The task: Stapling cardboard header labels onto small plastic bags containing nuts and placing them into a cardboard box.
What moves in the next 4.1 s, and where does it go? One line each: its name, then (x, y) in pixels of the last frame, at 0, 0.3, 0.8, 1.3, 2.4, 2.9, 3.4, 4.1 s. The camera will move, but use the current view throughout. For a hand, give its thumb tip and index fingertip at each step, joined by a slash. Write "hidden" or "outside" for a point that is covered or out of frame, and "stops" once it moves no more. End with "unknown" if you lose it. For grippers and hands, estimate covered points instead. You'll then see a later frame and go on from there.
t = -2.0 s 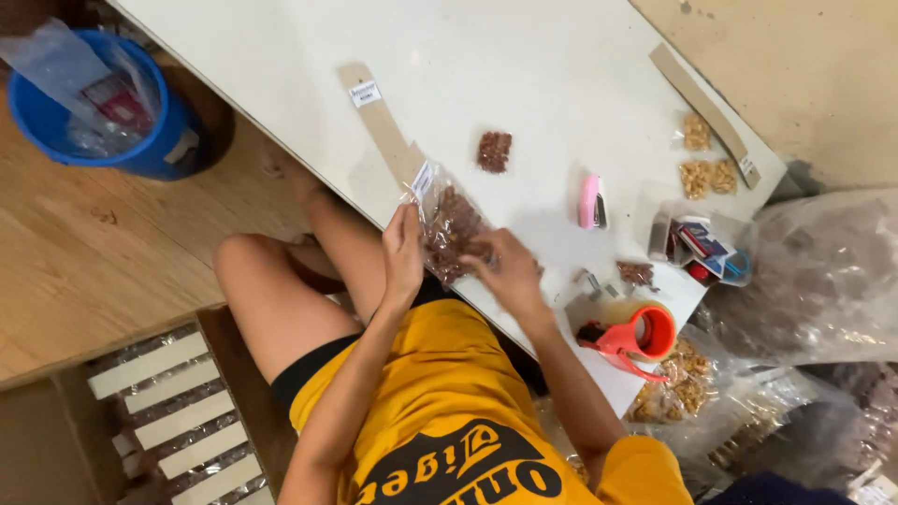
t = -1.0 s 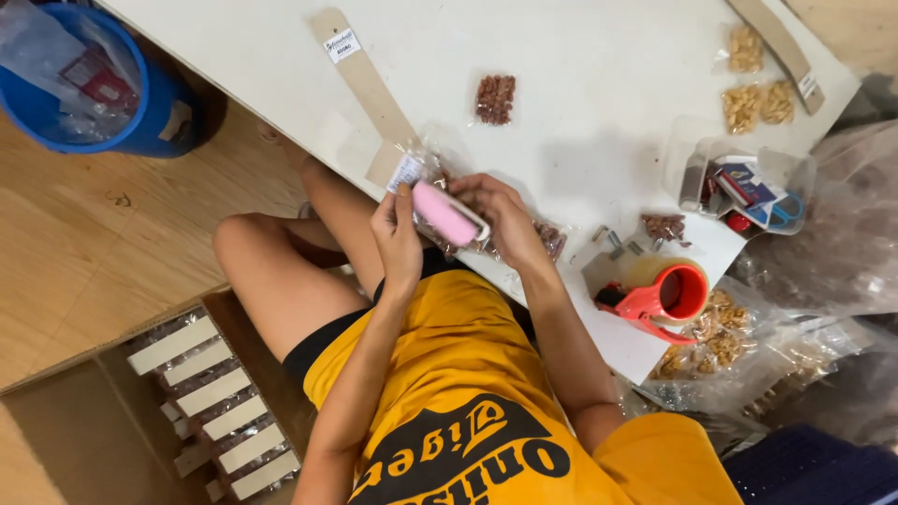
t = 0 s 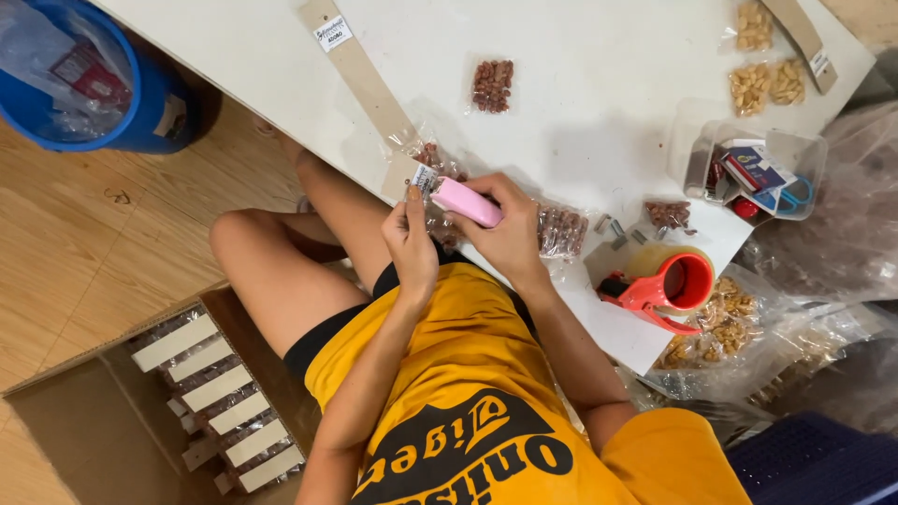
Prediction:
pink stapler: (466, 202) (469, 207) (474, 229) (478, 218) (483, 216) (499, 290) (526, 293) (551, 286)
labelled cardboard strip with nut bags: (474, 205) (471, 210) (471, 214) (459, 208) (417, 204) (427, 293) (417, 256) (441, 228)
left hand: (414, 188)/(423, 231) (413, 191)/(422, 237) (424, 210)/(435, 260) (425, 210)/(433, 262) (357, 187)/(382, 192) (330, 287)/(358, 319) (327, 227)/(362, 255) (344, 184)/(371, 204)
right hand: (445, 214)/(465, 184) (446, 215)/(464, 192) (453, 226)/(477, 212) (468, 223)/(483, 214) (465, 233)/(483, 201) (492, 311)/(480, 292) (532, 318)/(512, 296) (559, 309)/(545, 283)

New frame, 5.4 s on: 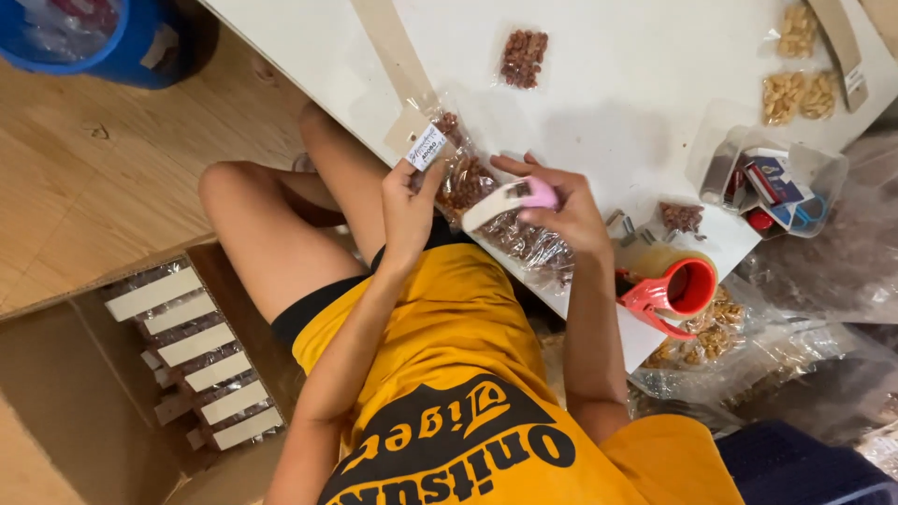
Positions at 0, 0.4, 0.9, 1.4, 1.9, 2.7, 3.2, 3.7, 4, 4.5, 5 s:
pink stapler: (516, 199) (544, 163) (483, 200) (490, 210) (514, 211) (514, 177) (500, 208) (501, 214) (503, 217) (519, 191) (491, 207)
labelled cardboard strip with nut bags: (477, 199) (474, 197) (471, 208) (474, 211) (468, 210) (470, 207) (471, 213) (472, 210) (468, 204) (467, 169) (468, 192)
left hand: (448, 152)/(447, 159) (438, 155)/(442, 172) (441, 174)/(436, 222) (448, 184)/(443, 234) (441, 192)/(430, 240) (413, 169)/(432, 193) (452, 181)/(447, 214) (456, 184)/(449, 214) (464, 175)/(458, 210) (466, 157)/(461, 185) (470, 185)/(463, 191)
right hand: (514, 223)/(512, 203) (539, 175)/(530, 150) (467, 204)/(485, 188) (477, 207)/(493, 194) (493, 205)/(510, 190) (498, 189)/(517, 163) (487, 216)/(494, 192) (483, 215)/(497, 194) (481, 220)/(505, 202) (499, 194)/(507, 180) (472, 197)/(496, 184)

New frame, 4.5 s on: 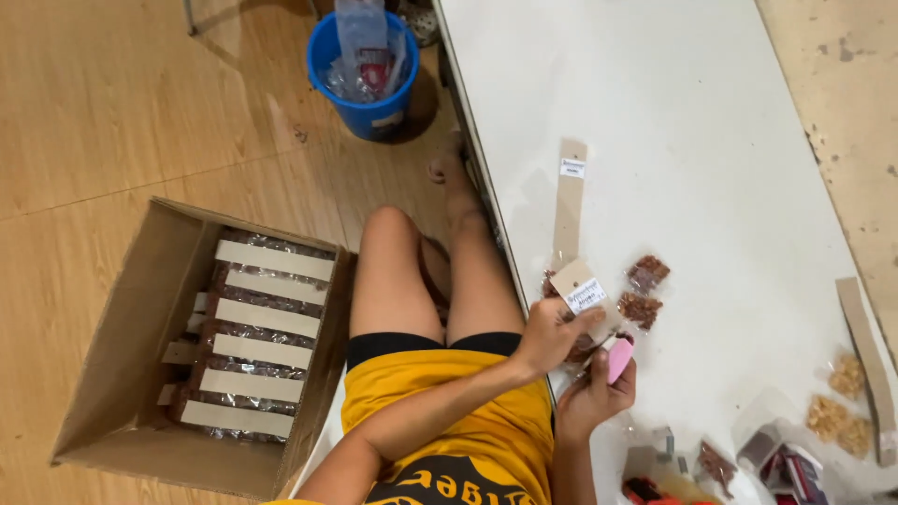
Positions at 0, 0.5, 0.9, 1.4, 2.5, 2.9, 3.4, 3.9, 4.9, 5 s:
pink stapler: (617, 359) (594, 357) (668, 358) (672, 342) (598, 367) (676, 385) (644, 340) (619, 341) (621, 431) (624, 432)
labelled cardboard strip with nut bags: (593, 320) (586, 336) (579, 342) (575, 338) (577, 331) (567, 327) (572, 329) (572, 322) (552, 310) (552, 310)
small bag of red nuts: hidden hidden hidden (602, 272) (607, 251) stops
left hand: (599, 312)/(582, 328) (590, 332)/(581, 333) (572, 325)/(563, 328) (549, 300)/(548, 300) (574, 334)/(556, 352) (561, 330)/(542, 350) (568, 324)/(562, 336) (568, 316)/(563, 324) (543, 271)/(541, 281) (542, 271)/(540, 280)
right hand: (601, 351)/(611, 345) (582, 341)/(606, 343) (641, 357)/(665, 344) (647, 329)/(670, 320) (582, 357)/(605, 354) (652, 372)/(671, 372) (625, 338)/(636, 319) (606, 343)/(613, 316) (611, 454)/(600, 422) (612, 454)/(602, 424)

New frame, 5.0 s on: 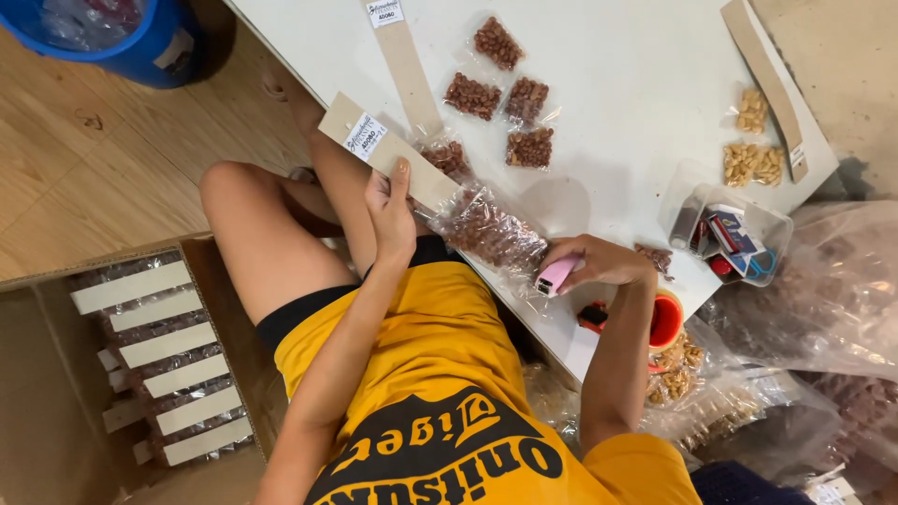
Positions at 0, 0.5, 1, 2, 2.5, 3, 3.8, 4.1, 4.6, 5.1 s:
pink stapler: (557, 274) (549, 274) (553, 275) (509, 307) (504, 303) (503, 300) (516, 269) (505, 239) (488, 240) (490, 253)
labelled cardboard strip with nut bags: (438, 194) (464, 215) (432, 206) (421, 313) (404, 297) (403, 284) (413, 217) (410, 210) (431, 210) (440, 216)
left hand: (402, 158)/(406, 168) (458, 181)/(454, 183) (421, 180)/(411, 172) (430, 325)/(434, 312) (421, 304)/(426, 296) (420, 294)/(424, 291) (413, 192)/(403, 221) (420, 205)/(410, 236) (440, 214)/(445, 252) (446, 224)/(448, 267)
right hand: (553, 299)/(537, 276) (543, 293)/(530, 273) (549, 297)/(540, 269) (505, 329)/(493, 312) (504, 323)/(490, 305) (499, 317)/(484, 298) (515, 282)/(509, 260) (489, 260)/(495, 227) (468, 251)/(487, 224) (472, 258)/(495, 238)

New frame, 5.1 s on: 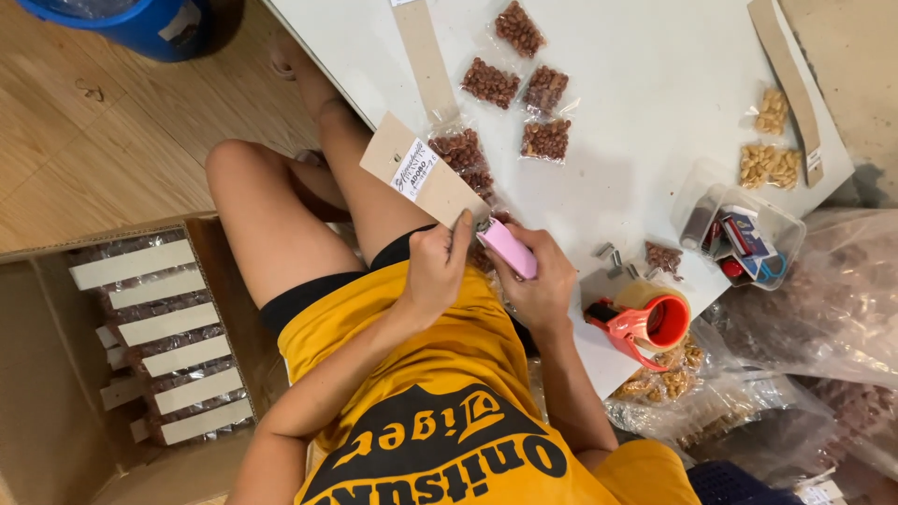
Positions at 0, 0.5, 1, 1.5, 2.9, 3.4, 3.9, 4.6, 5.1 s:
pink stapler: (507, 247) (502, 252) (507, 218) (501, 282) (503, 230) (499, 234) (552, 241) (671, 178) (542, 208)
labelled cardboard strip with nut bags: (457, 206) (450, 208) (449, 188) (435, 187) (434, 180) (424, 188) (427, 191) (436, 183) (439, 175)
small bag of red nuts: hidden hidden hidden (500, 211) (521, 155) stops
small bag of red nuts: hidden hidden hidden hidden hidden hidden (522, 213) (583, 55) (583, 55)
left hand: (464, 215)/(463, 259) (469, 220)/(460, 271) (454, 195)/(441, 245) (427, 173)/(440, 195) (464, 193)/(453, 239) (463, 206)/(450, 259) (471, 214)/(461, 262) (455, 198)/(453, 228) (439, 179)/(447, 188)
right hand: (488, 251)/(512, 231) (483, 254)/(516, 241) (485, 233)/(503, 198) (490, 294)/(484, 260) (488, 230)/(506, 214) (482, 232)/(510, 219) (533, 233)/(554, 227) (650, 175)/(701, 167) (507, 227)/(537, 187)

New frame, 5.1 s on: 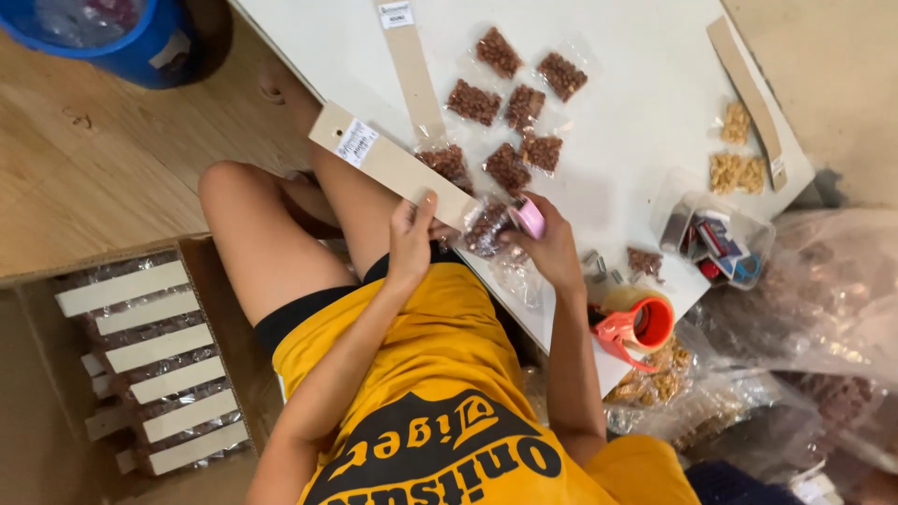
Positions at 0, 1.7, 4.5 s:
pink stapler: (528, 217) (757, 142) hidden
labelled cardboard strip with nut bags: (428, 189) (708, 94) hidden
left hand: (429, 193)/(437, 202) (512, 133)/(527, 110) outside
right hand: (495, 238)/(522, 198) (701, 126)/(734, 139) unknown

